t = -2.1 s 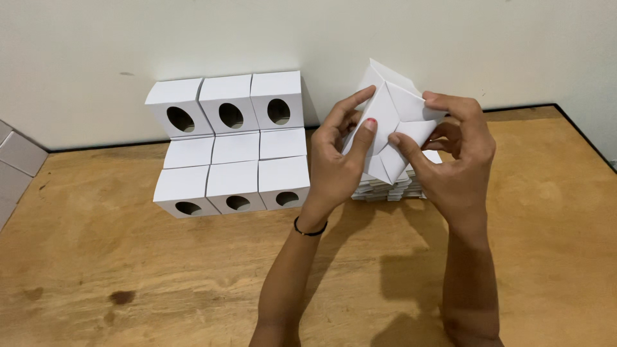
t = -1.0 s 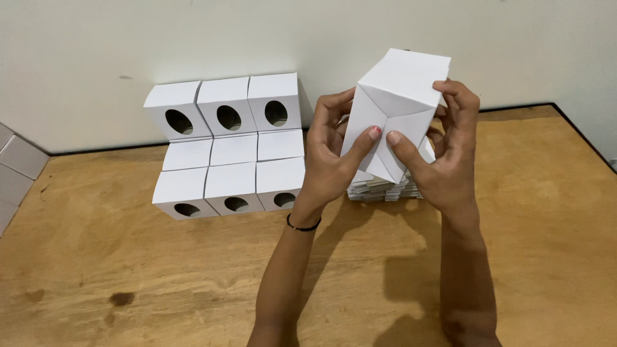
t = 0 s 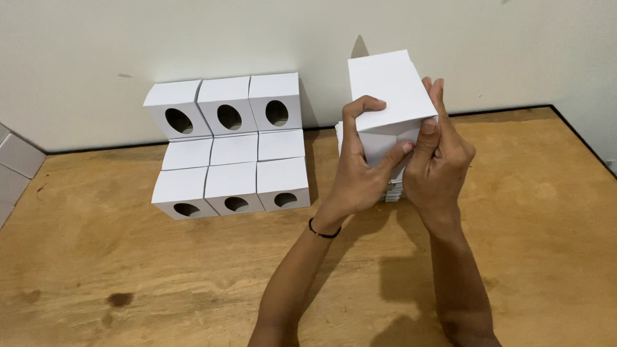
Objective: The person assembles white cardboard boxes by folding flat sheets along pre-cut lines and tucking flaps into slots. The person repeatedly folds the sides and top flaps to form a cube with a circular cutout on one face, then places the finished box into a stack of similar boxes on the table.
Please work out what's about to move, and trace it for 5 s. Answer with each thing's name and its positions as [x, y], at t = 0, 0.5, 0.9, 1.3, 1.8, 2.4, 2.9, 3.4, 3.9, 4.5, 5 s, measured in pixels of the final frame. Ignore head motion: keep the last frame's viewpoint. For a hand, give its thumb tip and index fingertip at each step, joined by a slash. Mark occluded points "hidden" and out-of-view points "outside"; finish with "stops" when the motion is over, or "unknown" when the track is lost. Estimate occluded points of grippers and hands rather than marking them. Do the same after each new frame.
white cardboard box with round cutout: [390, 114] [389, 110] [377, 101] [359, 94] [346, 88] [409, 113] [389, 131] [390, 129] [384, 131] [380, 137] [381, 131]
left hand: [414, 143]/[386, 102] [407, 143]/[380, 102] [402, 138]/[359, 92] [378, 129]/[319, 80] [362, 124]/[298, 80] [399, 161]/[354, 106] [370, 164]/[311, 67] [388, 171]/[357, 84] [385, 178]/[349, 94] [369, 178]/[328, 81] [376, 176]/[333, 81]
right hand: [431, 127]/[436, 80] [436, 125]/[436, 84] [422, 130]/[423, 83] [409, 136]/[413, 82] [406, 131]/[404, 95] [445, 142]/[427, 99] [424, 175]/[418, 102] [408, 163]/[406, 133] [398, 164]/[388, 141] [379, 171]/[384, 153] [375, 169]/[375, 166]

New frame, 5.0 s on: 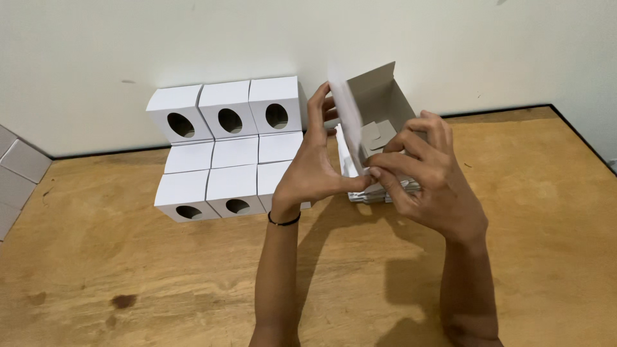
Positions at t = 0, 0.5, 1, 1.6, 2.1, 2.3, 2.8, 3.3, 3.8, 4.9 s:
white cardboard box with round cutout: [378, 131] [373, 131] [372, 137] [381, 176] [379, 199] [382, 204] [379, 196] [382, 198] [367, 181] [359, 177]
left hand: [374, 176]/[331, 83] [370, 175]/[322, 81] [365, 178]/[324, 82] [353, 219]/[356, 112] [355, 233]/[377, 126] [357, 237]/[387, 135] [359, 209]/[391, 144] [365, 212]/[398, 151] [344, 192]/[374, 124] [321, 185]/[351, 120]
right hand: [373, 168]/[372, 166] [380, 158]/[383, 164] [388, 159]/[396, 165] [422, 149]/[431, 138] [393, 171]/[392, 168] [403, 170]/[393, 163] [407, 165]/[393, 159] [394, 154]/[387, 150] [406, 156]/[407, 138] [411, 157]/[405, 155]

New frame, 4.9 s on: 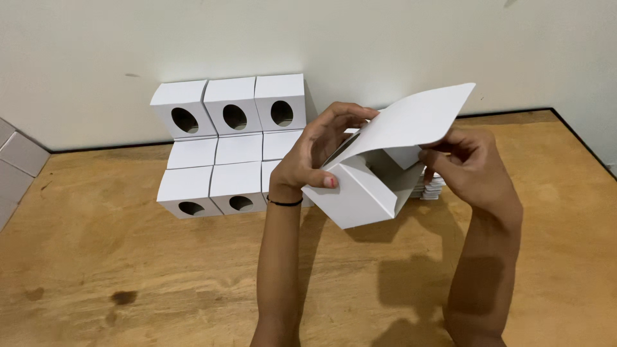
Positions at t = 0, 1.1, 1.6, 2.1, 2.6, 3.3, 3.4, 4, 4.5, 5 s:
white cardboard box with round cutout: [370, 173] [398, 160] [389, 144] [405, 147] [398, 143] [402, 144] stops
left hand: [336, 181]/[366, 115] [348, 123]/[366, 123] [352, 125]/[360, 100] [372, 163]/[387, 124] [393, 151]/[388, 136] [407, 151]/[401, 149] [406, 150]/[401, 150] [405, 146]/[399, 151] [402, 145]/[401, 143] [387, 143]/[400, 140]
right hand: [422, 154]/[416, 152] [419, 196]/[440, 134] [388, 197]/[419, 117] [456, 150]/[439, 127] [422, 156]/[426, 140] [408, 148]/[415, 150] [409, 147]/[414, 150] [411, 143]/[417, 148] [410, 142]/[414, 148] [421, 144]/[420, 151]

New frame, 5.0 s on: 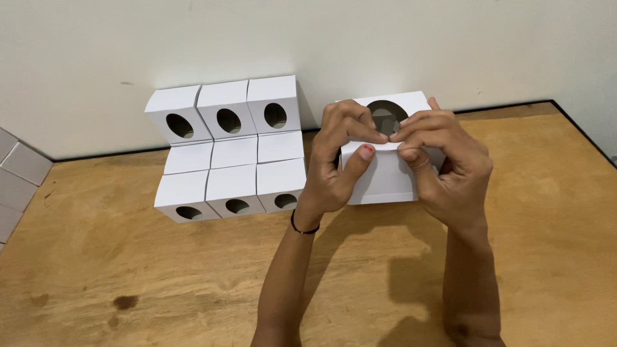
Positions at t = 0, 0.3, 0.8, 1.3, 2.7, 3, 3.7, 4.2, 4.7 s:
white cardboard box with round cutout: [388, 147] [385, 148] [373, 147] [394, 148] [384, 148] [398, 141] [380, 153] [379, 159] [379, 165]
left hand: [369, 145]/[384, 141] [365, 137]/[360, 152] [333, 136]/[344, 146] [366, 139]/[379, 126] [361, 135]/[352, 127] [369, 168]/[359, 88] [371, 166]/[368, 119] [378, 165]/[381, 127] [368, 163]/[380, 131]
right hand: [404, 145]/[404, 151] [415, 148]/[418, 131] [425, 139]/[412, 142] [460, 120]/[444, 132] [414, 154]/[418, 84] [435, 128]/[406, 102] [407, 172]/[407, 112] [392, 176]/[386, 140] [390, 181]/[388, 143]

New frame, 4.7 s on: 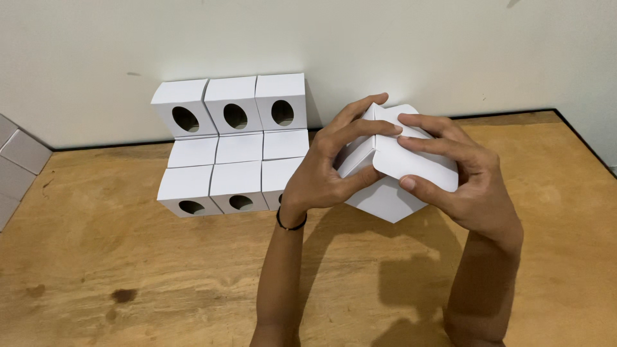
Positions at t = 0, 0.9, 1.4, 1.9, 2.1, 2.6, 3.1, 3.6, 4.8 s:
white cardboard box with round cutout: [393, 166] [398, 174] [392, 164] [405, 155] [403, 155] [400, 158] [406, 155] [413, 148] [404, 156]
left hand: [382, 163]/[396, 131] [392, 188]/[398, 137] [367, 133]/[357, 148] [398, 138]/[392, 118] [395, 142]/[391, 132] [390, 142]/[386, 144] [383, 139]/[376, 97] [397, 144]/[372, 83] [395, 154]/[388, 97]
right hand: [403, 182]/[402, 143] [404, 176]/[401, 145] [425, 151]/[427, 144] [449, 126]/[435, 129] [418, 141]/[424, 132] [435, 141]/[429, 150] [436, 135]/[439, 138] [447, 124]/[447, 120] [437, 134]/[438, 122]

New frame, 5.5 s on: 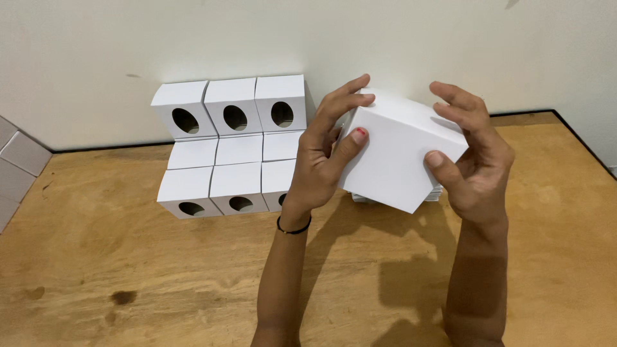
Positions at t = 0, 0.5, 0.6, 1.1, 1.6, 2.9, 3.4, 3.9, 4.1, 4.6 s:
white cardboard box with round cutout: [399, 149] [407, 102] [398, 110] [347, 110] [252, 119] [201, 129] [193, 132] [189, 133] stops
left hand: [362, 128]/[369, 101] [385, 133]/[346, 71] [407, 162]/[356, 77] [299, 125]/[319, 98] [218, 137]/[219, 108] [189, 149]/[171, 120] [180, 153]/[164, 123] [175, 152]/[163, 129] [172, 152]/[159, 128] [178, 154]/[159, 127]
right hand: [430, 151]/[438, 111] [412, 129]/[476, 77] [410, 130]/[451, 86] [393, 128]/[382, 93] [273, 133]/[284, 104] [231, 149]/[223, 118] [224, 153]/[219, 123] stops

